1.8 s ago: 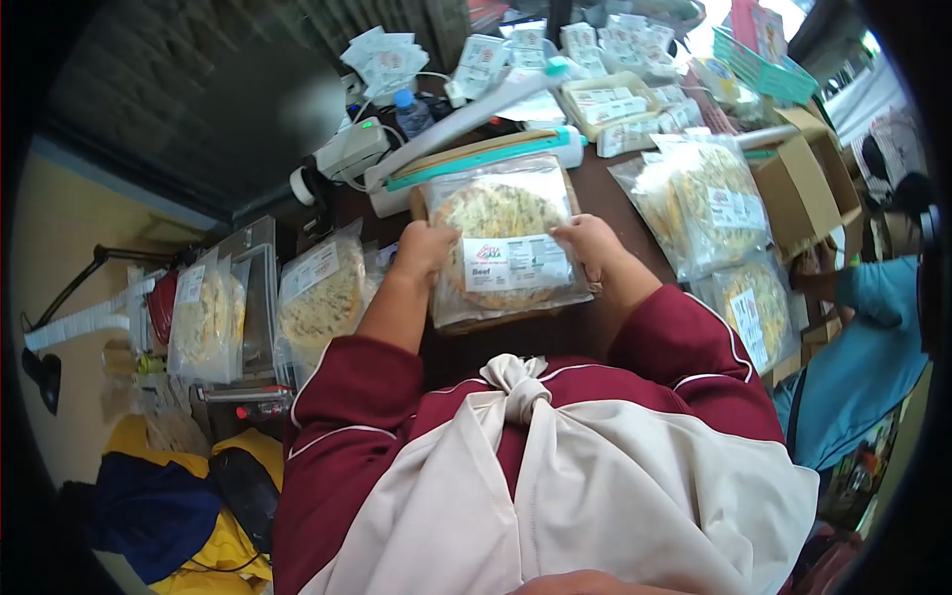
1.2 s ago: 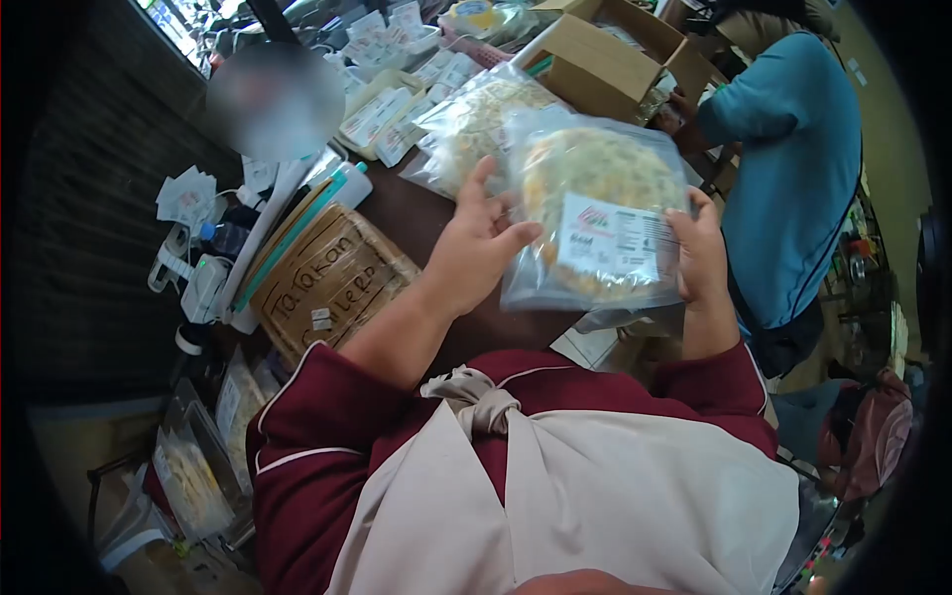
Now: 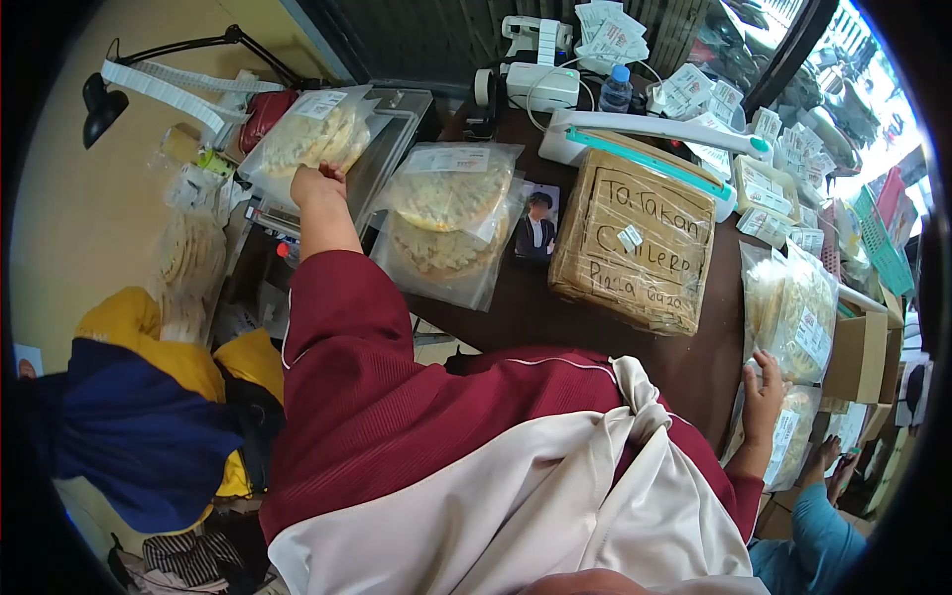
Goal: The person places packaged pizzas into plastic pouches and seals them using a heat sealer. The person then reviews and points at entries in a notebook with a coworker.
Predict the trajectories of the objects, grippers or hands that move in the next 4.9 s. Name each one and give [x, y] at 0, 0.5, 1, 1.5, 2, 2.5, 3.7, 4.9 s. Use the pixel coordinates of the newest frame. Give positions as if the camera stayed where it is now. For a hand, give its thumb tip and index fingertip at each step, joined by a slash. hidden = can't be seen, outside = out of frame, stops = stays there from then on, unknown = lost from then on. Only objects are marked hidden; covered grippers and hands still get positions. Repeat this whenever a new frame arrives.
pizza in labeled plastic pouch: [305, 138] [306, 135] [328, 157] [655, 283] [650, 252] [653, 238] [656, 212] [660, 217]
white and teal heat sealer: [647, 146] [647, 146] [647, 146] [647, 146] [647, 146] [647, 146] [651, 165] [658, 169]
left hand: [301, 166]/[316, 166] [308, 179]/[298, 183] [270, 65]/[285, 62] [598, 210]/[609, 219] [647, 220]/[650, 189] [650, 223]/[642, 180] [660, 134]/[650, 134] [652, 138]/[653, 140]
right hand: [749, 371]/[755, 356] [721, 392]/[729, 375] [731, 340]/[735, 320] [738, 273]/[725, 269] [651, 251]/[671, 211] [651, 251]/[666, 214] [642, 194]/[659, 161] [724, 163]/[720, 170]

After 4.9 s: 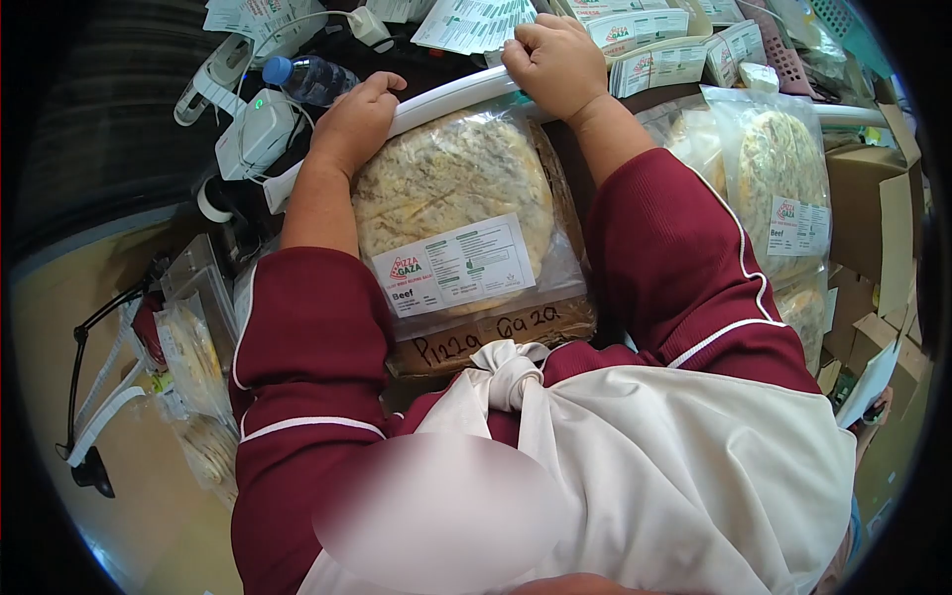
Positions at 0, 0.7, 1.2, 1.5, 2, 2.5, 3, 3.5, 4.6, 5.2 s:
pizza in labeled plastic pouch: [457, 211] [457, 211] [457, 211] [457, 211] [445, 215] [526, 339] [787, 364] [795, 360] [793, 376] [793, 376]
white and teal heat sealer: [439, 106] [446, 102] [442, 103] [433, 105] [408, 107] stops
left hand: [382, 97]/[396, 85] [385, 98]/[400, 85] [387, 98]/[402, 88] [388, 95]/[398, 91] [355, 212]/[306, 197] [446, 361]/[421, 316] [580, 445]/[594, 394] [506, 438]/[505, 393] [453, 465]/[462, 432] [445, 490]/[454, 454]
right hand: [512, 43]/[518, 50] [512, 42]/[520, 48] [513, 42]/[527, 52] [509, 41]/[521, 46] [516, 211]/[544, 194] [592, 395]/[605, 326] [810, 426]/[810, 391] [768, 412]/[783, 413] [652, 521]/[679, 526] [665, 540]/[697, 544]

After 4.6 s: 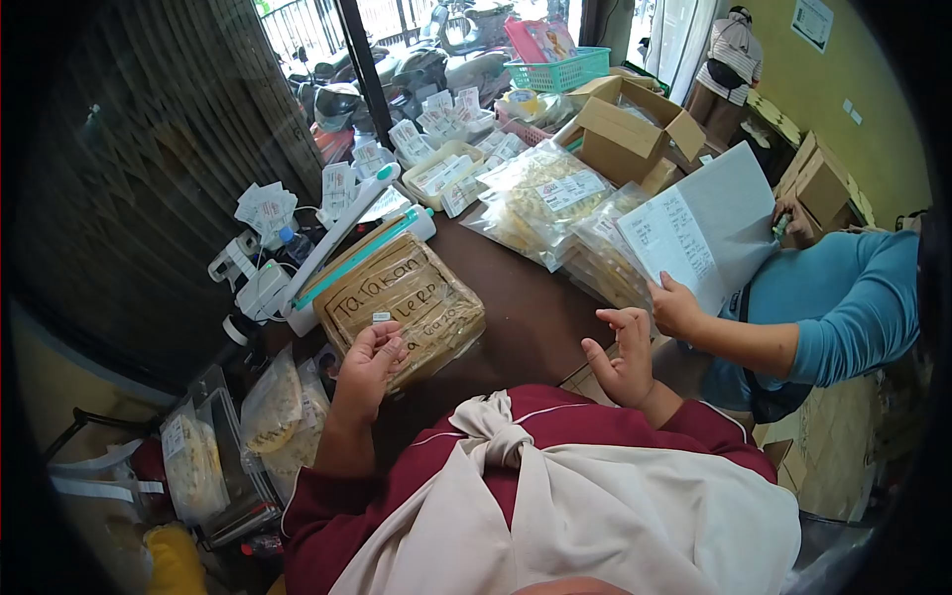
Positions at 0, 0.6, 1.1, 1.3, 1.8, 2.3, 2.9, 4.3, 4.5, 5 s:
left hand: [395, 339]/[398, 326] [387, 329]/[390, 314] [396, 332]/[401, 320] [423, 344]/[427, 337] [461, 367]/[463, 360] [493, 408]/[501, 383] stops
right hand: [591, 343]/[602, 314] [611, 336]/[628, 303] [611, 354]/[628, 316] [607, 375]/[614, 333] [667, 333]/[670, 321] [589, 372]/[583, 366] [586, 366]/[583, 358] [612, 318]/[622, 306] [616, 294]/[627, 290] [625, 278]/[629, 294]

